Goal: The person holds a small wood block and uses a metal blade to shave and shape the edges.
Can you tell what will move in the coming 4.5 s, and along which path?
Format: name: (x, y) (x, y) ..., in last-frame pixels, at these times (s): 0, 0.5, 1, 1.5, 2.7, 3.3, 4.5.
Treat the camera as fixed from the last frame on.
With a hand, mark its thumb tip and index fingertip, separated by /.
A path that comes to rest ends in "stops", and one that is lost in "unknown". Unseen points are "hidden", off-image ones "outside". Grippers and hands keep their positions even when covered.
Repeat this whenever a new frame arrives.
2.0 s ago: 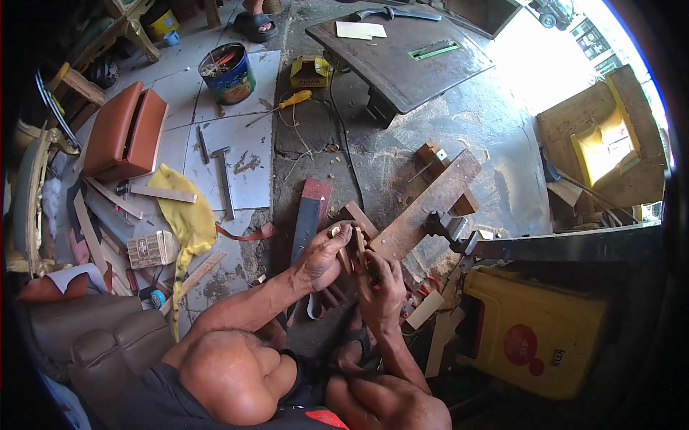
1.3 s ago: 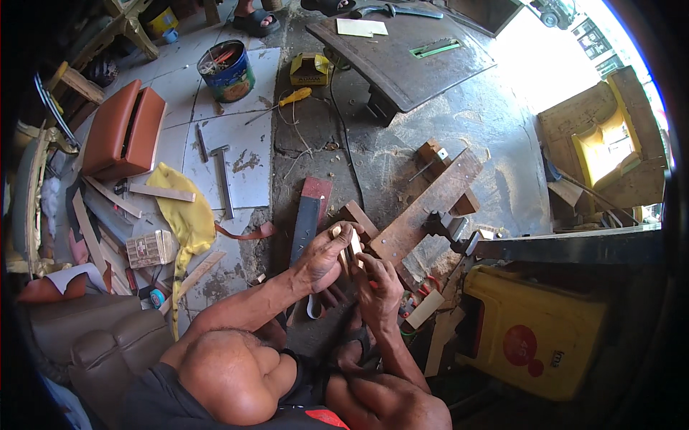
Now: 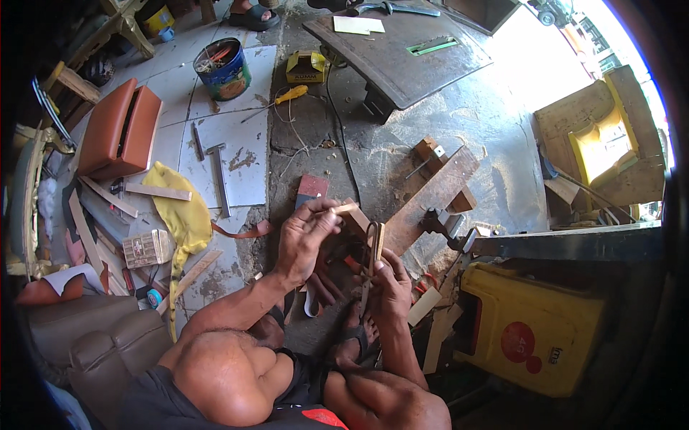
small pale wood block with dark grain: (343, 209) (360, 239) (363, 263) (361, 260) (358, 250) (356, 254) (348, 253)
small pale wood block: (379, 245) (378, 233) (372, 244) (370, 244) (370, 255) (362, 251) (367, 258)
metal knife blade: (368, 269) (370, 275) (368, 288) (368, 289) (358, 284) (353, 282) (349, 285)
left hand: (332, 219)/(337, 211) (326, 237)/(337, 224) (355, 240)/(358, 226) (352, 243)/(353, 220) (351, 242)/(353, 229) (344, 235)/(348, 226) (340, 237)/(343, 229)
right hand: (379, 264)/(377, 251) (382, 263)/(374, 250) (380, 267)/(371, 254) (379, 267)/(371, 254) (366, 270)/(373, 254) (366, 269)/(370, 260) (359, 270)/(360, 262)

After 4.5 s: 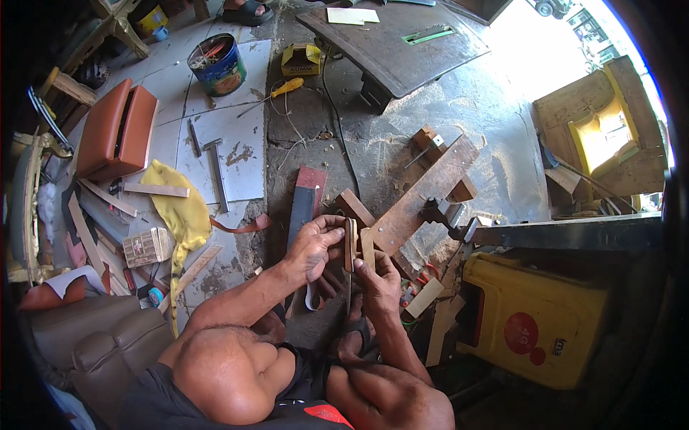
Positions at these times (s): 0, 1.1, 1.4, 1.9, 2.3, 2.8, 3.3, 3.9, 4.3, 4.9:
small pale wood block with dark grain: (349, 245) (352, 218) (368, 219) (385, 238) (387, 240) (390, 234) (395, 230) (394, 233) (392, 234) (387, 237)
small pale wood block: (368, 249) (427, 286) stops
metal knife blade: (350, 277) (360, 280) (370, 271) (413, 287) (396, 265) (396, 257) (404, 255) (401, 258) (399, 258) (393, 265)
left hand: (340, 229)/(343, 221) (350, 213)/(356, 211) (367, 214)/(373, 211) (391, 245)/(382, 210) (383, 255)/(386, 227) (391, 250)/(389, 230) (388, 247)/(396, 231) (380, 248)/(400, 235) (377, 250)/(395, 237) (372, 253)/(392, 241)
right hand: (360, 262)/(361, 253) (384, 303)/(382, 300) (369, 286)/(356, 265) (419, 286)/(411, 273) (392, 280)/(395, 263) (391, 273)/(398, 261) (401, 270)/(412, 256) (402, 280)/(406, 260) (401, 283)/(406, 259) (396, 289)/(399, 270)

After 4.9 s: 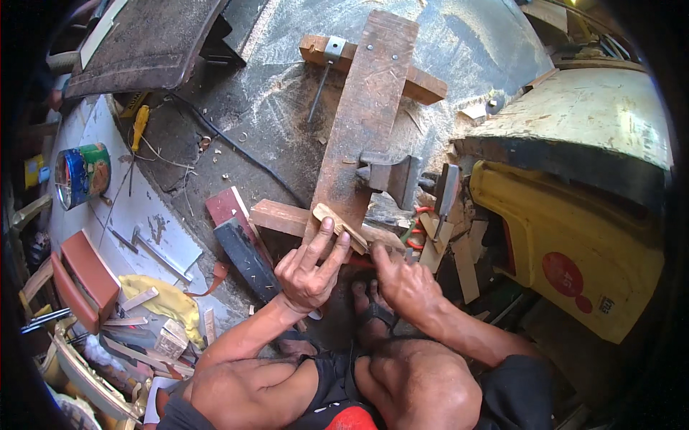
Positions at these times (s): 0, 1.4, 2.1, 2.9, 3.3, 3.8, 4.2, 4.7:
small pale wood block with dark grain: (340, 228) (338, 220) (345, 219) (344, 214) (345, 230) (300, 253) (293, 279) (289, 283)
metal knife blade: (369, 247) (359, 232) (375, 233) (374, 225) (378, 232) (343, 272) (314, 304) (304, 314)
left hand: (333, 255)/(346, 236) (331, 249)/(352, 231) (335, 243)/(348, 223) (339, 239)/(346, 219) (341, 237)/(333, 203) (316, 270)/(306, 249) (314, 310)/(311, 267) (309, 315)/(304, 270)
right hand: (385, 276)/(379, 250) (381, 258)/(378, 239) (390, 259)/(387, 241) (381, 252)/(384, 235) (379, 254)/(376, 232) (351, 293)/(352, 264) (332, 320)/(325, 293) (328, 330)/(314, 305)

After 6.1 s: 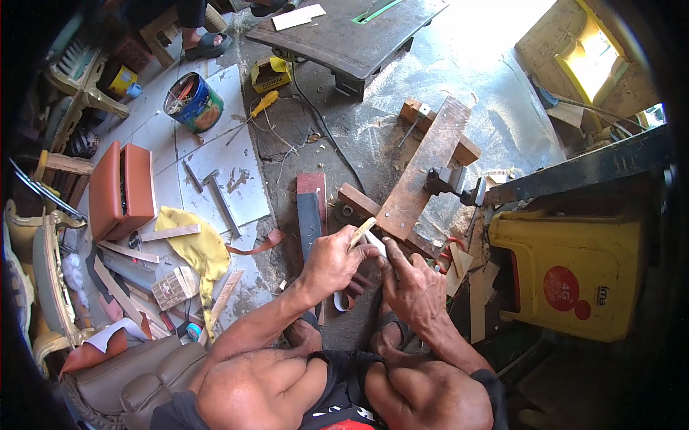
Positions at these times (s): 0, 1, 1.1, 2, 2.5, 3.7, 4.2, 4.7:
small pale wood block with dark grain: (362, 231) (339, 216) (336, 214) (351, 219) (349, 222) (345, 218) (348, 222) (350, 223)
metal knife blade: (376, 243) (386, 208) (375, 218) (357, 243) stops
left hand: (371, 246)/(362, 232) (357, 242)/(353, 216) (357, 242)/(354, 216) (357, 247)/(349, 227) (364, 245)/(342, 240) (362, 246)/(350, 235) (360, 248)/(347, 240) (365, 245)/(343, 241)
right hand: (386, 265)/(391, 240) (383, 228)/(392, 195) (379, 238)/(387, 204) (371, 260)/(369, 231) (371, 259)/(372, 236) stops

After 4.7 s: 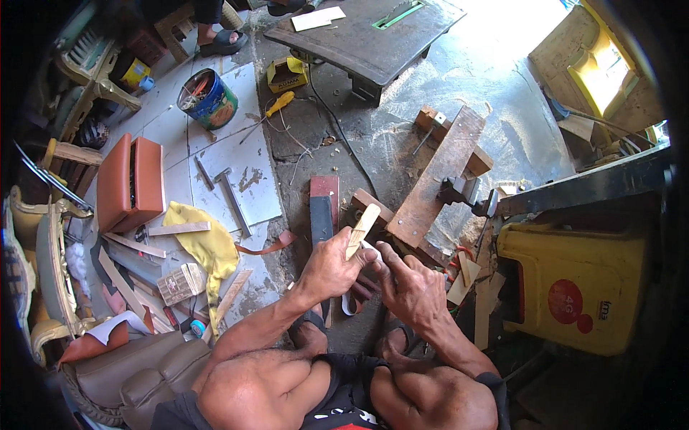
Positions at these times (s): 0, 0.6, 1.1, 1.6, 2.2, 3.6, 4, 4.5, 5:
small pale wood block with dark grain: (363, 229) (365, 238) (403, 219) (413, 208) stops
metal knife blade: (370, 249) (410, 221) (441, 226) (432, 236) (430, 228) (419, 227) (423, 225) (415, 226) (423, 227)
left hand: (377, 251)/(355, 246) (380, 253)/(355, 253) (376, 210)/(374, 201) (405, 197)/(403, 177) (410, 209)/(402, 190) stops
right hand: (382, 268)/(383, 244) (405, 245)/(415, 223) (421, 232)/(412, 237) (434, 253)/(441, 230) (430, 255)/(435, 228) (422, 249)/(425, 238) (429, 252)/(431, 239) (417, 250)/(423, 234) (426, 248)/(429, 237)

